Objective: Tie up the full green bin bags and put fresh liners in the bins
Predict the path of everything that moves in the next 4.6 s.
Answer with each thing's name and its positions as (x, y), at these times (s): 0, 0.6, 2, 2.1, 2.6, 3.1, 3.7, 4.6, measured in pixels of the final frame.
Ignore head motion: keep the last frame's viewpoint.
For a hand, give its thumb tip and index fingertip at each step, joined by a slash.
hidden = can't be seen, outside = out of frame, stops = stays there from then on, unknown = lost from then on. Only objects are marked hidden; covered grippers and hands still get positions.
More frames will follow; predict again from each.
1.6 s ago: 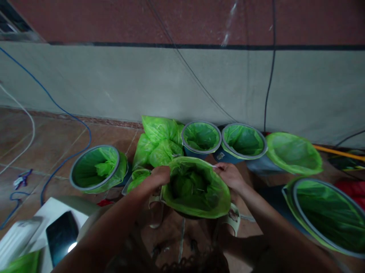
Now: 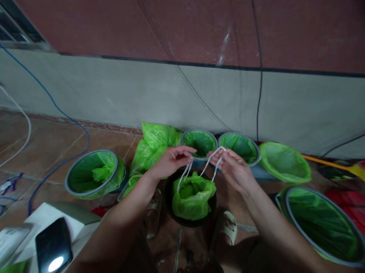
right hand: (223, 154)/(220, 155) (198, 167)/(198, 170) (205, 180)/(210, 188) (205, 178)/(209, 186) (199, 171)/(195, 171) (211, 166)/(208, 168) (210, 164)/(209, 169) (201, 173)/(202, 176)

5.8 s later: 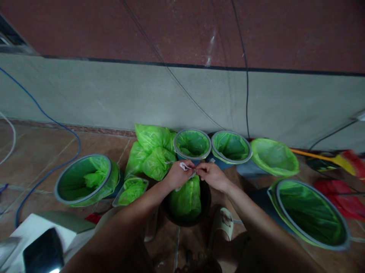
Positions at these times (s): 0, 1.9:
left hand: (193, 171)/(196, 172) (185, 172)/(192, 171)
right hand: (196, 171)/(195, 175) (191, 181)/(193, 155)

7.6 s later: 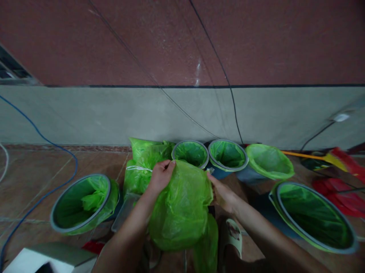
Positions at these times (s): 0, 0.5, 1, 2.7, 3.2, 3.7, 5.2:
empty green bin liner: (182, 205) (195, 184) (201, 179) (241, 156) (205, 177) (213, 194) (200, 207)
left hand: (176, 162)/(169, 172) (170, 180)/(169, 179) (163, 159)/(161, 162) (161, 151)/(163, 145) (153, 165)/(153, 160) (202, 194)/(196, 175) unknown
right hand: (206, 175)/(201, 182) (238, 155)/(241, 156) (247, 158)/(255, 153) unknown

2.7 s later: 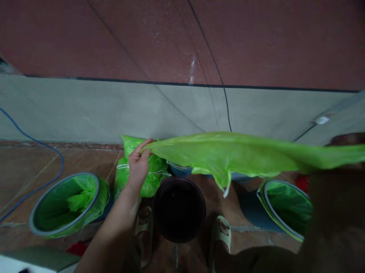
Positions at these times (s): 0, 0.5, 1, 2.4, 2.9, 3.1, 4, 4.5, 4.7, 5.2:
empty green bin liner: (231, 155) (196, 176) (204, 193) (192, 206) (196, 196) (189, 194) (187, 201) (186, 207) (179, 206) (180, 209)
left hand: (152, 150)/(154, 144) (144, 164)/(145, 159) (193, 193)/(188, 175) unknown

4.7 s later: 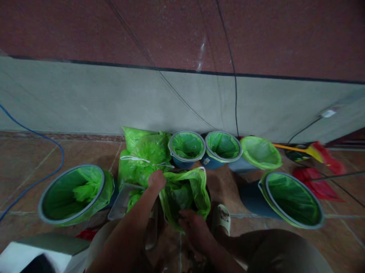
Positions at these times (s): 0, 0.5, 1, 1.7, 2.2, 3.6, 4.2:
left hand: (160, 178)/(162, 178) (171, 175)/(171, 172) (162, 168)/(163, 166) (167, 171)/(169, 167) (177, 171)/(176, 170) (171, 168)/(171, 168) (174, 169)/(174, 170)
right hand: (183, 220)/(178, 212) (204, 184)/(206, 183) (215, 186)/(212, 186) (207, 168)/(205, 169) (191, 176)/(189, 174) (173, 182)/(175, 183) (198, 179)/(198, 179)

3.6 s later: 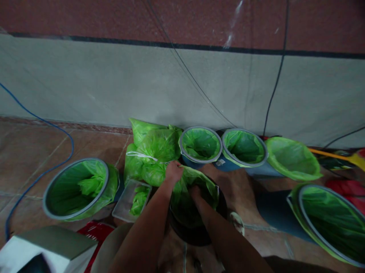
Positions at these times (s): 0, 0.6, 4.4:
empty green bin liner: (193, 196) (191, 197) (197, 205)
left hand: (181, 168)/(181, 168) (185, 171)/(185, 171) (210, 236)/(210, 227)
right hand: (183, 184)/(184, 185) (213, 185)/(212, 185) (228, 210)/(230, 223)

